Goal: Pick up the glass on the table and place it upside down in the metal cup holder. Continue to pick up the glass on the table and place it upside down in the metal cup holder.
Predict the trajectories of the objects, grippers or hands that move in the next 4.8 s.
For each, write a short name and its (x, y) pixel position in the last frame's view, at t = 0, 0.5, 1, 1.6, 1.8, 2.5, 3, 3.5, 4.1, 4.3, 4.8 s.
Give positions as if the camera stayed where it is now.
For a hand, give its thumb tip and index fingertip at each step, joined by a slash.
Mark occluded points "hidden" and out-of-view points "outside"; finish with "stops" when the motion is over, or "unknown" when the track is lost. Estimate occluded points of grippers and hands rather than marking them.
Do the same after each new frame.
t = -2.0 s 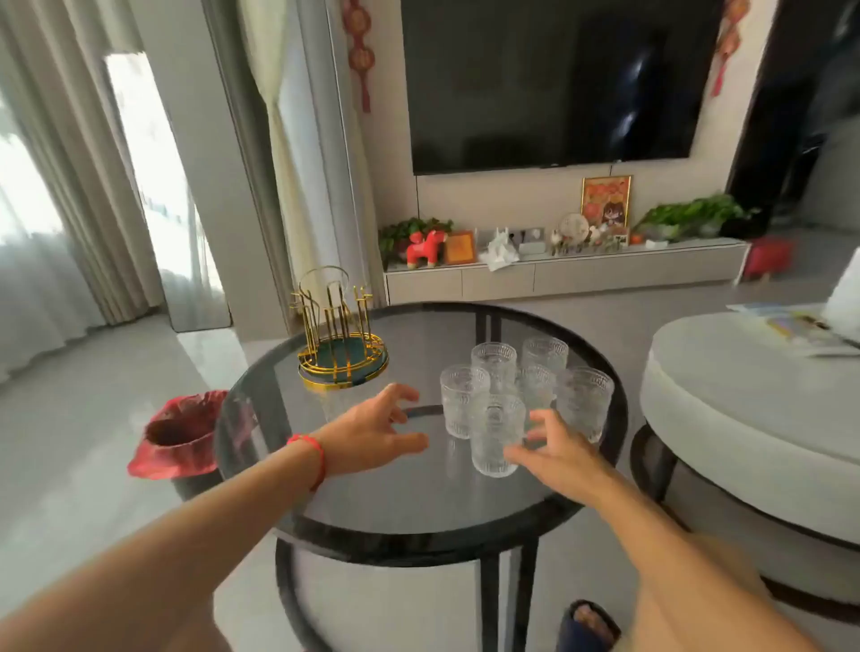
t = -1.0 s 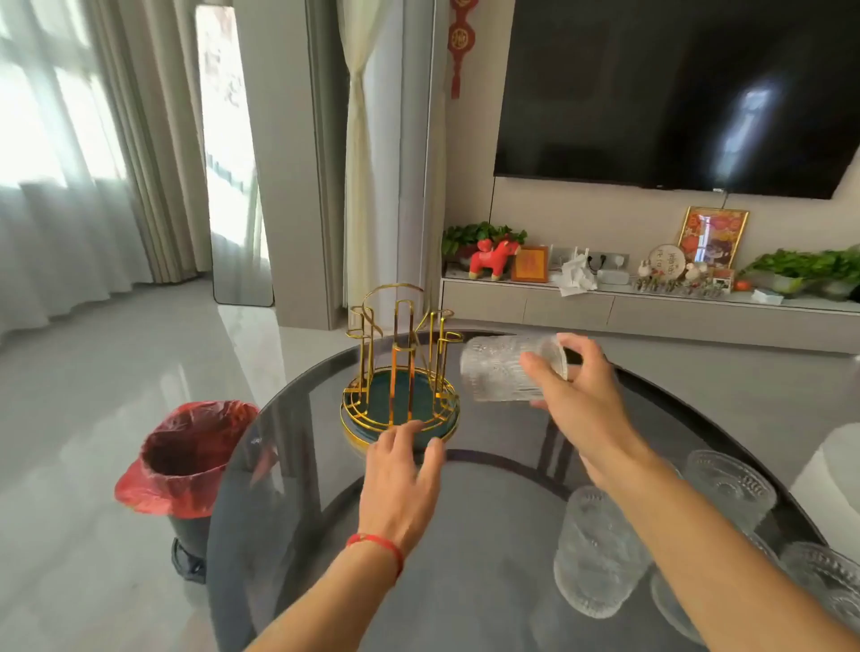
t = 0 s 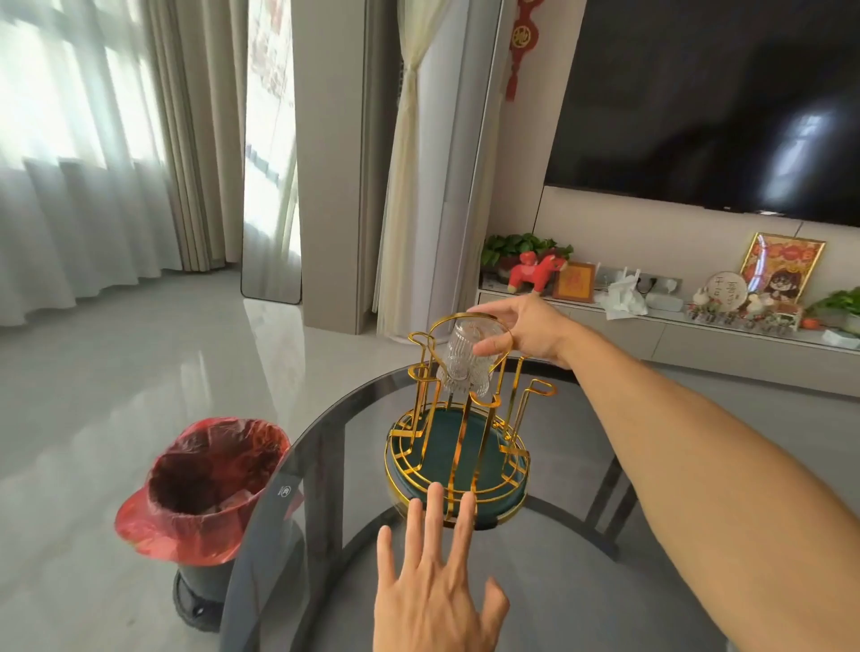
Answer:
clear ribbed glass: outside outside outside (642, 634) (641, 610) (609, 322) (429, 301) (417, 364) stops
left hand: (509, 617)/(467, 532) (498, 572)/(464, 486) outside/(764, 630) (680, 615)/(590, 574) (659, 587)/(636, 589) (509, 570)/(473, 485) (509, 552)/(473, 474) (505, 556)/(473, 479) (502, 562)/(467, 484) (508, 566)/(475, 490) outside/(741, 593)
right hand: (473, 353)/(469, 314) (575, 362)/(556, 351) outside outside/(715, 630) (707, 639)/(677, 574) (633, 321)/(656, 287) (425, 275)/(443, 247) (403, 344)/(421, 320) (483, 394)/(497, 333) (609, 623)/(624, 504) outside

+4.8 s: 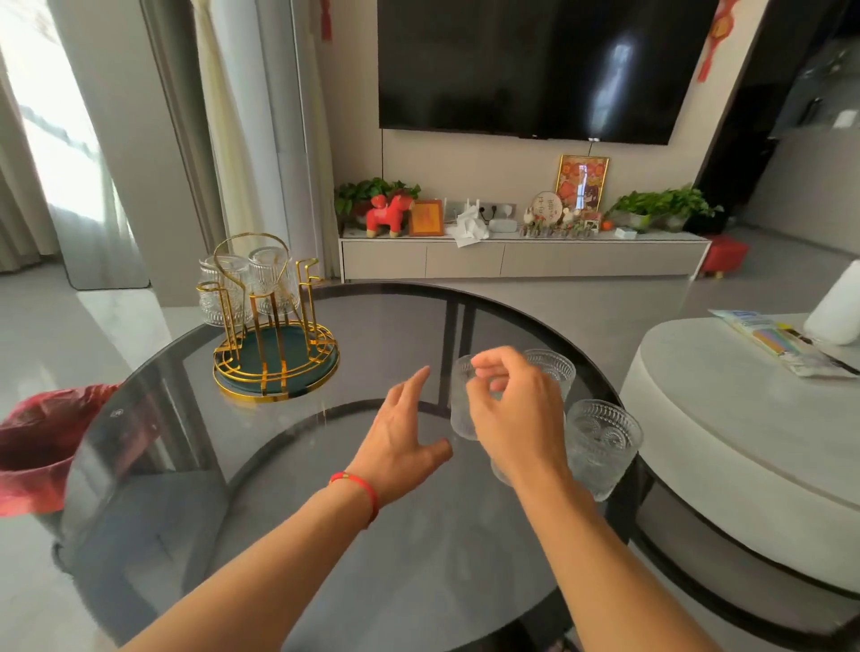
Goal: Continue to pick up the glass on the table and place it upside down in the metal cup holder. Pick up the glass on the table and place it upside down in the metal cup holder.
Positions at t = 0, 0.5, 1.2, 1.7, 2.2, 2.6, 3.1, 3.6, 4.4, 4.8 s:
clear ribbed glass: (469, 398) (472, 397) (381, 381) (398, 290) (332, 253) (313, 284) stops
clear ribbed glass: (516, 432) (516, 432) (516, 432) (516, 432) (516, 432) (516, 432) (516, 432) (516, 432) (527, 448) (423, 398)
left hand: (449, 443)/(428, 366) (494, 402)/(471, 344) (371, 366)/(350, 358) (327, 394)/(299, 356) (323, 395)/(299, 356) (322, 395)/(298, 355) (319, 397)/(295, 357) (317, 413)/(304, 372) (560, 440)/(513, 377) (428, 366)/(395, 359)
right hand: (480, 380)/(474, 365) (518, 362)/(512, 346) (411, 360)/(404, 348) (413, 270)/(431, 258) (322, 227)/(344, 222) (287, 279)/(312, 241) (291, 271)/(298, 250) (406, 415)/(395, 409) (590, 388)/(578, 383) (468, 394)/(459, 396)

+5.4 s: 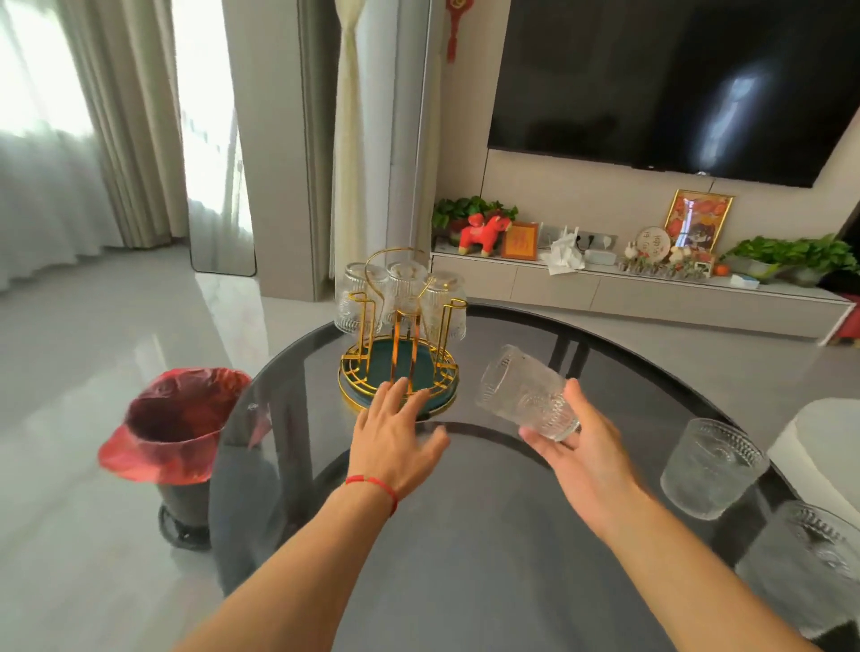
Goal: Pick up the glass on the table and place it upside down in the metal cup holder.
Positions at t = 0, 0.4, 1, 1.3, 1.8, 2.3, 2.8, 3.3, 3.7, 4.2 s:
clear ribbed glass: (529, 394) (446, 271) (361, 310) (357, 327) stops
clear ribbed glass: (802, 569) (802, 569) (802, 569) (802, 569) (802, 569) (802, 569) (813, 573) (720, 557) (571, 465) (511, 319)
left hand: (445, 422)/(428, 383) (447, 442)/(420, 386) (445, 444)/(420, 387) (441, 445)/(420, 388) (442, 447)/(421, 391) (569, 494)/(566, 453) (706, 557)/(697, 508) (777, 625)/(684, 490) (595, 448)/(539, 414) (449, 448)/(421, 390)
right hand: (559, 393)/(554, 388) (468, 250)/(484, 248) (351, 280)/(381, 257) (341, 302)/(369, 283) (411, 329)/(405, 305) (707, 490)/(690, 464) (799, 556)/(821, 511) (698, 612)/(691, 513) (599, 463)/(563, 456) (513, 304)/(546, 292)

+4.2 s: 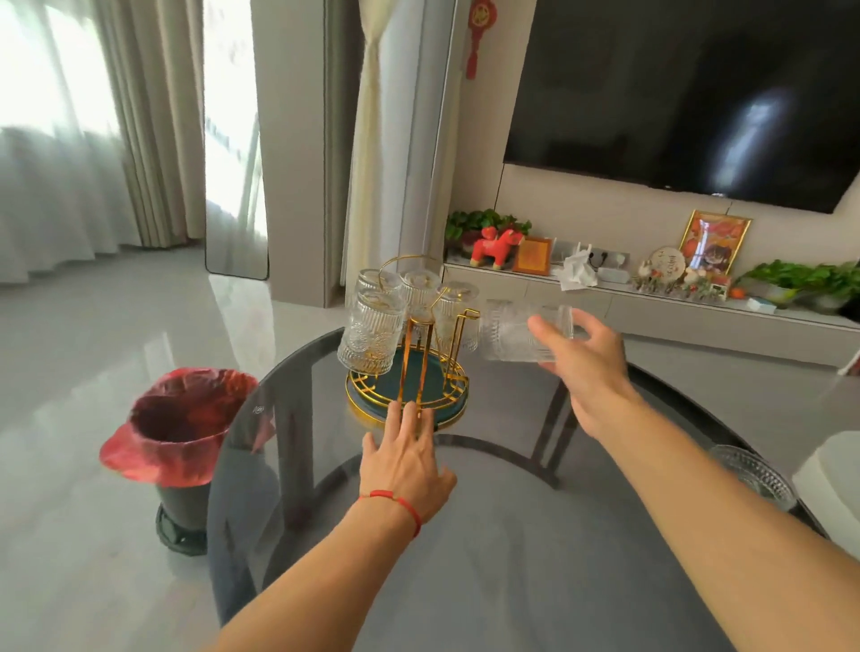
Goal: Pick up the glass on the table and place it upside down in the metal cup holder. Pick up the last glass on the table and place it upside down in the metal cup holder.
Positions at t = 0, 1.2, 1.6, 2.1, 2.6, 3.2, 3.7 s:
clear ribbed glass: (525, 332) (462, 348) stops
clear ribbed glass: (750, 481) (750, 481) (750, 481) (717, 489) (539, 457) (469, 345) (421, 326)
left hand: (455, 463)/(429, 401) (485, 474)/(473, 420) (532, 487)/(519, 426) (554, 507)/(539, 447) (532, 418)/(483, 403) (443, 464)/(439, 418) (436, 471)/(427, 426)
right hand: (528, 317)/(562, 306) (539, 459)/(547, 390) (710, 497)/(848, 483) (677, 495)/(727, 496) (534, 470)/(548, 432) (465, 345)/(506, 309) (404, 309)/(435, 263)

